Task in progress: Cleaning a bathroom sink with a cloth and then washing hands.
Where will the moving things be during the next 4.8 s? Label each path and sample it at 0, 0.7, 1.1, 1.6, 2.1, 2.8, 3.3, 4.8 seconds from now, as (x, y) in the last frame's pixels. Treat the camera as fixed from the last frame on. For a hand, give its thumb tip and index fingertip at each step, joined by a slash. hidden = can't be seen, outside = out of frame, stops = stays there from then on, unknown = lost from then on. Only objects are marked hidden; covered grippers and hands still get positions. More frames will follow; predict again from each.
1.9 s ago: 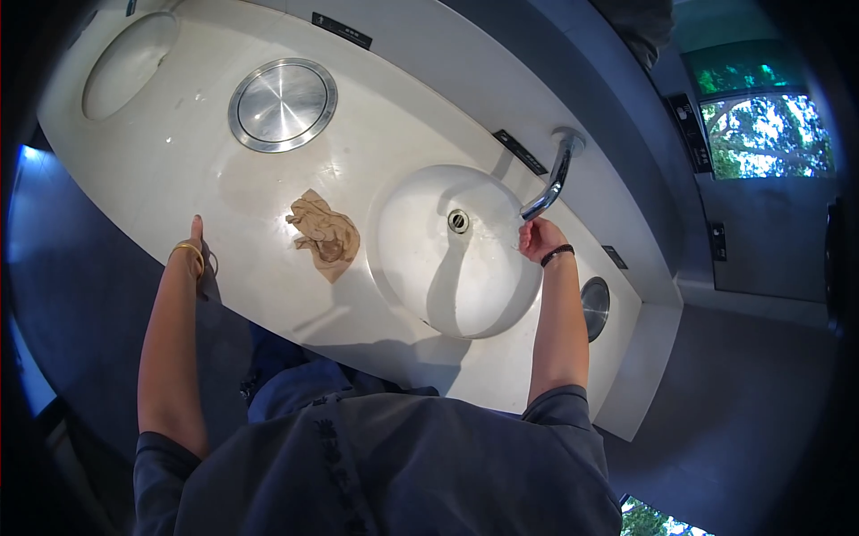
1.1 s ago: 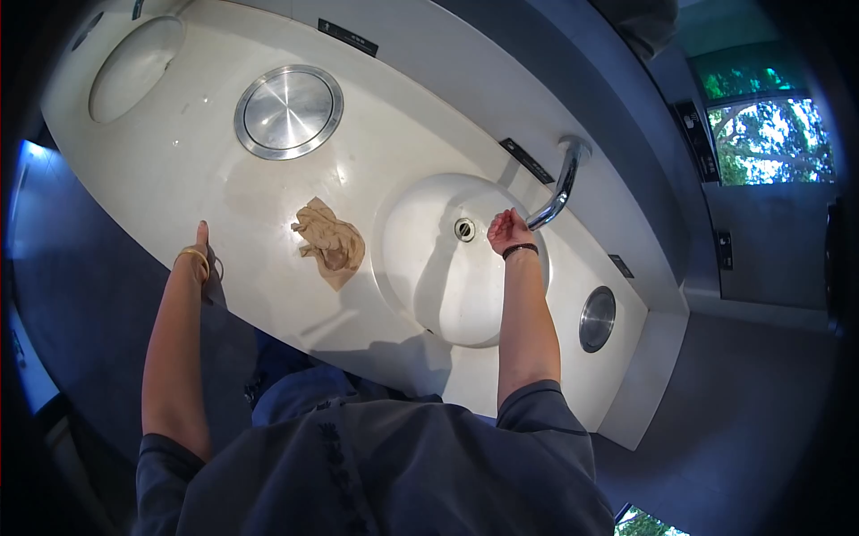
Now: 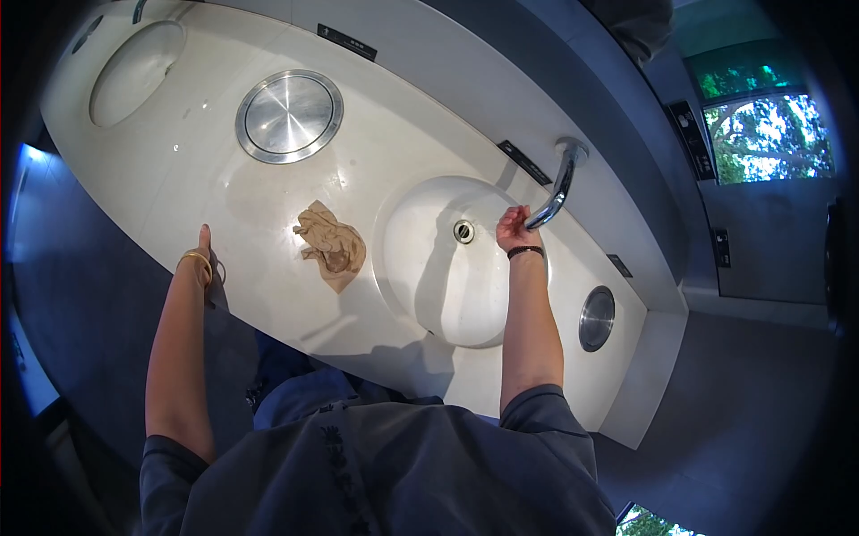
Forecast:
crumpled brown cloth: (331, 245) (331, 245) (331, 245) (331, 245) (331, 245) (388, 149) (408, 162) (336, 189)
left hand: (212, 240)/(184, 297) (209, 238)/(179, 294) (220, 240)/(195, 284) (205, 227)/(186, 284) (201, 228)/(203, 268) (210, 226)/(199, 275) (204, 232)/(186, 287) (202, 234)/(188, 281)
right hand: (529, 201)/(523, 209) (519, 211)/(510, 211) (541, 212)/(531, 213) (523, 208)/(513, 206) (403, 231)/(418, 210) (366, 177)/(374, 158) (432, 159)/(418, 149) (345, 217)/(344, 205)

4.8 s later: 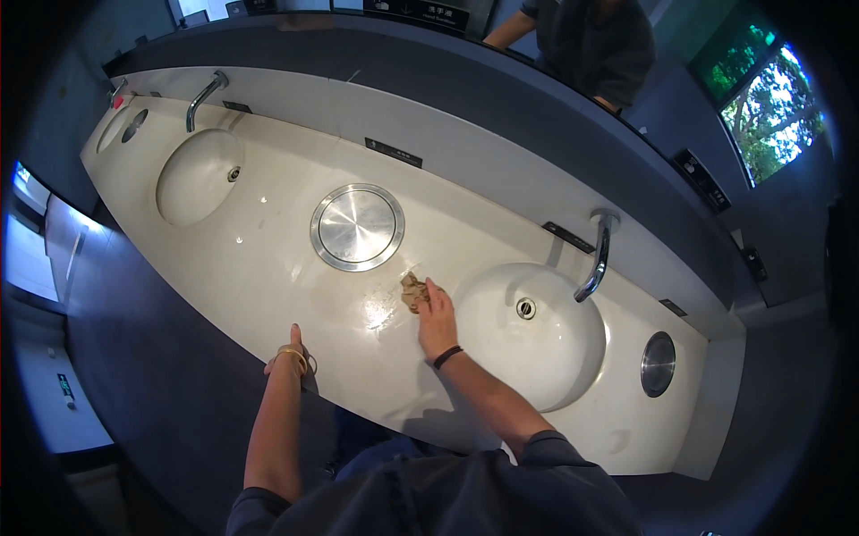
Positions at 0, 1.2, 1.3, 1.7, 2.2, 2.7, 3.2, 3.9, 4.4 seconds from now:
crumpled brown cloth: (415, 292) (441, 347) (498, 344) (597, 396) (689, 336) (690, 286) (687, 244) hidden hidden
left hand: (292, 327)/(279, 365) (282, 314)/(287, 341) (284, 311)/(275, 339) (287, 301)/(279, 329) (350, 354)/(352, 364) (410, 385)/(416, 404) (392, 397)/(404, 426) (381, 401)/(395, 428) (368, 412)/(387, 436)
right hand: (424, 311)/(421, 301) (442, 369)/(434, 357) (489, 364)/(486, 350) (595, 391)/(588, 373) (676, 331)/(678, 318) (727, 243)/(726, 237) (671, 226)/(667, 215) (722, 273)/(723, 271) (712, 243)/(714, 238)

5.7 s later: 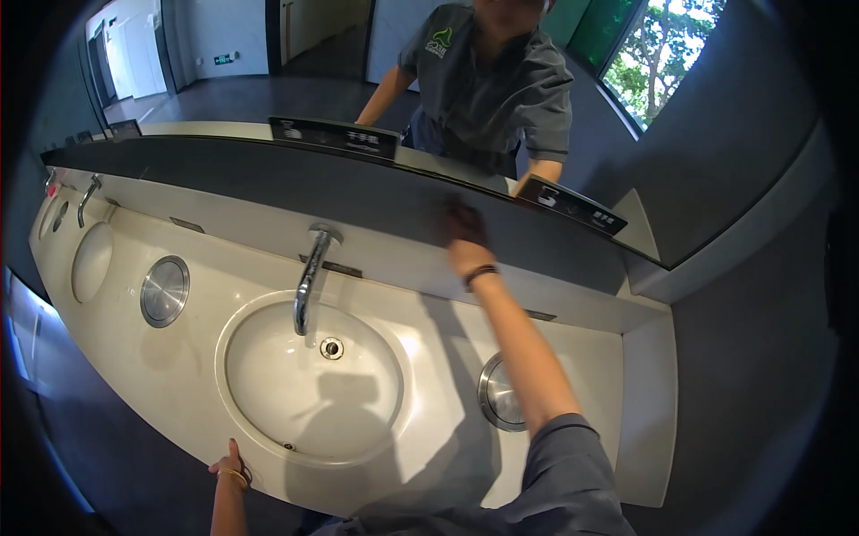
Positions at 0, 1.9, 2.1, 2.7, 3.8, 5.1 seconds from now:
crumpled brown cloth: (459, 218) (359, 182) (391, 182) (374, 172) (389, 183) hidden
left hand: (227, 442)/(226, 466) (178, 422)/(148, 421) (179, 419)/(149, 416) (183, 424)/(151, 424) (176, 414)/(145, 413) (114, 360)/(95, 339)
right hand: (458, 231)/(448, 207) (342, 174)/(343, 165) (385, 178)/(389, 174) (366, 158)/(373, 150) (374, 174)/(385, 170) (247, 136)/(256, 124)

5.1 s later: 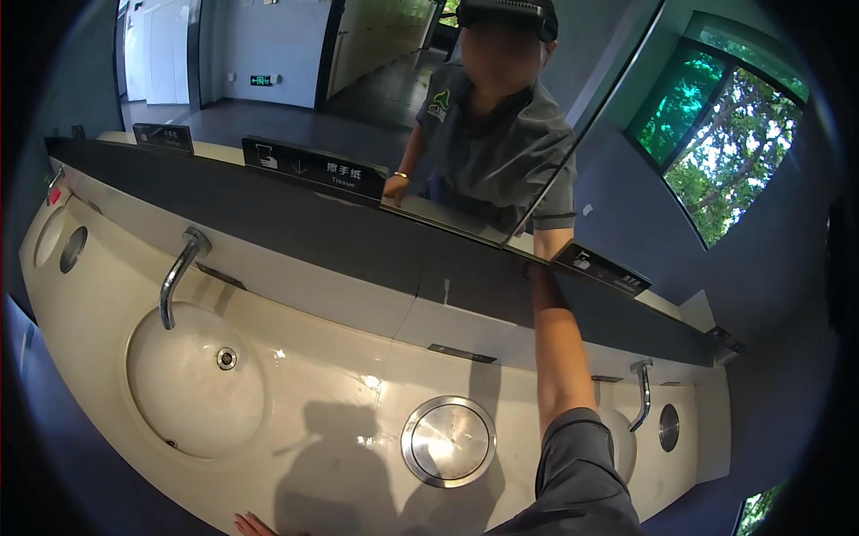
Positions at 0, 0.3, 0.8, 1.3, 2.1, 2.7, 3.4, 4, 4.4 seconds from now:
crumpled brown cloth: hidden (426, 250) (550, 302) (542, 298) (427, 250) (404, 246) (518, 298) (279, 358) (269, 283)
left hand: (306, 535)/(246, 515) outside/(244, 520) outside/(247, 513) outside/(249, 513) outside/(252, 521) outside/(258, 519) outside/(230, 535) outside (118, 478)/(117, 482)
right hand: (493, 239)/(498, 225) (420, 258)/(420, 244) (563, 293)/(555, 288) (528, 295)/(535, 289) (423, 246)/(420, 237) (412, 247)/(404, 235) (505, 304)/(503, 293) (288, 357)/(288, 340) (268, 290)/(273, 271)

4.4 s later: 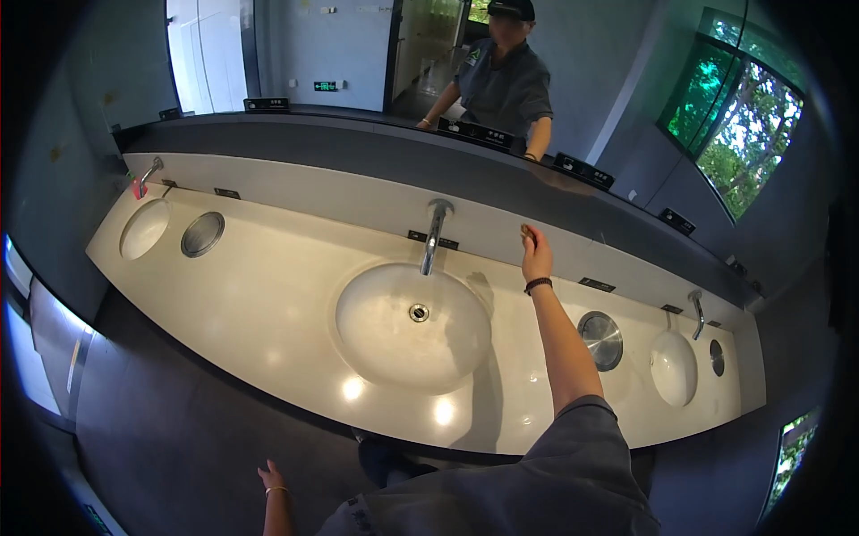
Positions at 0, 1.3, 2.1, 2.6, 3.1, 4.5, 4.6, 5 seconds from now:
crumpled brown cloth: (526, 234) hidden hidden (419, 177) (474, 182) (525, 201) (515, 203) (426, 186)
left hand: (266, 459)/(256, 466) (223, 408)/(229, 413) (222, 390)/(230, 390) (220, 382)/(225, 383) (233, 384)/(233, 390) (222, 379)/(228, 381) unknown
right hand: (527, 238)/(527, 227) (438, 155)/(443, 153) (506, 178)/(511, 176) (421, 181)/(416, 174) (465, 181)/(471, 174) (509, 192)/(516, 192) (505, 192)/(511, 196) (419, 187)/(426, 182)

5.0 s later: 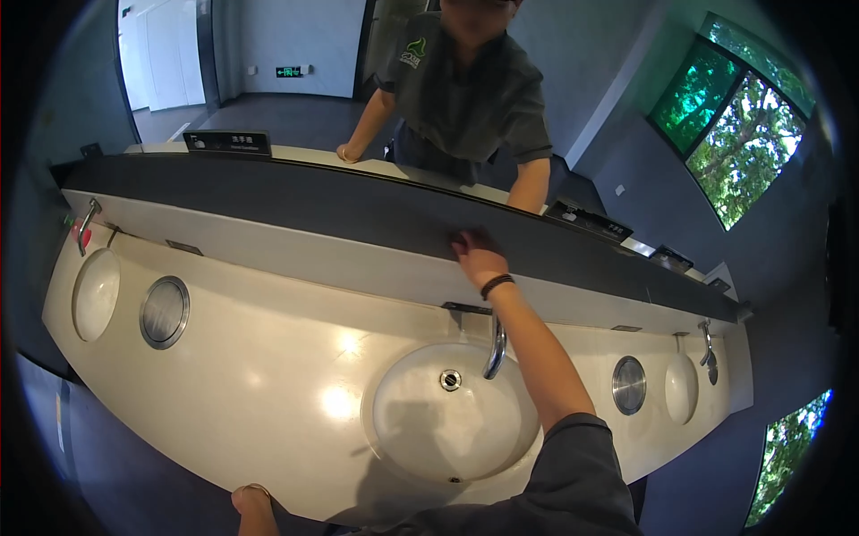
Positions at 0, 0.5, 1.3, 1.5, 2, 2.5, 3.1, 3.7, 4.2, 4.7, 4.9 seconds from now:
crumpled brown cloth: (466, 241) (413, 227) (257, 322) (268, 397) (226, 416) (165, 360) (177, 345) (165, 345) (79, 306) (46, 308) (41, 291)
left hand: (241, 491)/(245, 481) (246, 498)/(252, 493) (249, 478)/(257, 476) (230, 503)/(231, 499) outside (150, 506)/(151, 503) (122, 459)/(125, 459) (105, 422)/(106, 421) (103, 443)/(104, 442) (86, 452)/(88, 455) (79, 440)/(80, 439)
right hand: (458, 243)/(464, 233) (413, 232)/(416, 217) (271, 318)/(265, 307) (271, 397)/(267, 378) (229, 419)/(230, 402) (169, 358)/(169, 344) (170, 340)/(176, 331) (165, 349)/(166, 338) (78, 303)/(80, 297) (44, 299)/(46, 295) (39, 287)/(41, 276)

